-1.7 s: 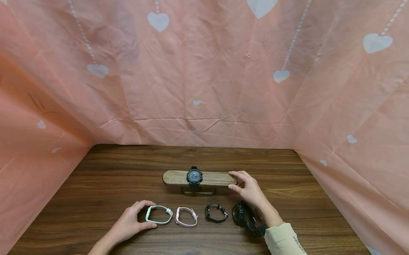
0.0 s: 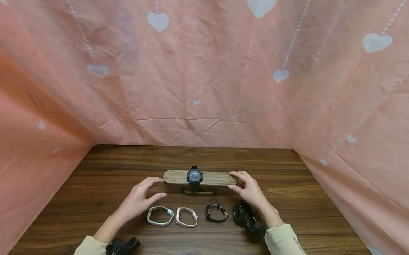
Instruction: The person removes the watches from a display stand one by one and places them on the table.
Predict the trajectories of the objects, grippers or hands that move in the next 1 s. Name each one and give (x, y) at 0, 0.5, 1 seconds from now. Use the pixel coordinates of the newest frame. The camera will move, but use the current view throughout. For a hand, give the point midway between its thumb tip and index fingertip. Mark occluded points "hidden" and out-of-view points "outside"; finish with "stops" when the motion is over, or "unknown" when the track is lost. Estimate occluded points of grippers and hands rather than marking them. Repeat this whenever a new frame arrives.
left hand: (168, 188) (174, 179) unknown

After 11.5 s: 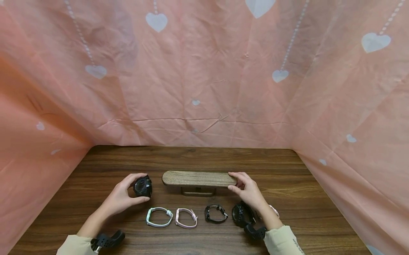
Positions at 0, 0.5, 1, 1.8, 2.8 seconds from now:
black round-faced sports watch: (142, 187) (137, 195) (133, 203) (134, 213) hidden
left hand: (152, 187) (146, 195) (141, 203) (139, 213) unknown

